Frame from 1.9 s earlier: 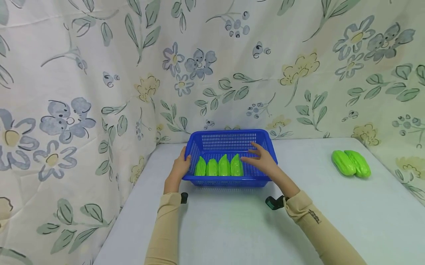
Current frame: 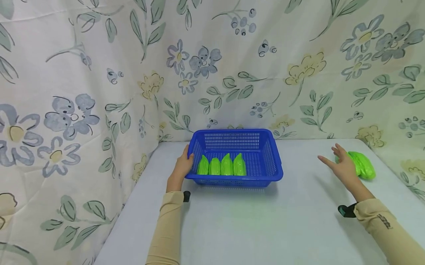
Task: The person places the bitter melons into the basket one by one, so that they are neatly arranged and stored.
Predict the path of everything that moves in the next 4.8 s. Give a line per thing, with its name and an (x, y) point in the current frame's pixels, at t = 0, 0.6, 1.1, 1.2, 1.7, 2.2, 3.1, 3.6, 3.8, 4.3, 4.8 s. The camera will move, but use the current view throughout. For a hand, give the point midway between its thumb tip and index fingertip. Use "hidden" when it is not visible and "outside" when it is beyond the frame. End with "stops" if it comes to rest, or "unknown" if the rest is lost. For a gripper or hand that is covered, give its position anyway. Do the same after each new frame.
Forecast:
green bitter melon: (348, 163) (345, 162) (340, 162) (338, 162) (332, 158) (315, 147) (275, 136) (263, 137) (259, 139) (252, 144) (250, 152)
right hand: (331, 150) (352, 155) (348, 157) (346, 158) (339, 157) (323, 146) (282, 135) (269, 136) (264, 137) (257, 143) (254, 147)

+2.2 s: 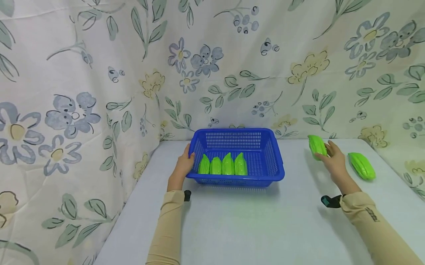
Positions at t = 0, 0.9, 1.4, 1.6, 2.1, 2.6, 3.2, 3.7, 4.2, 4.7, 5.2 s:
green bitter melon: (317, 147) (276, 136) (265, 137) (261, 138) (254, 144) (251, 151) (253, 159) (252, 165) stops
right hand: (325, 146) (284, 135) (270, 135) (266, 137) (259, 142) (255, 146) (255, 151) (253, 153) (258, 148) (274, 138) (299, 142)

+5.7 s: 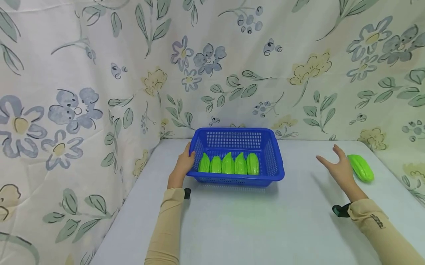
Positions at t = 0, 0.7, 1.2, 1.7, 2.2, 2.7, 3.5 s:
green bitter melon: (361, 168) (360, 167) (360, 167) (353, 163) (327, 150) (301, 139) (270, 142)
right hand: (329, 151) (370, 165) (372, 171) (366, 167) (337, 152) (310, 142) (279, 143)

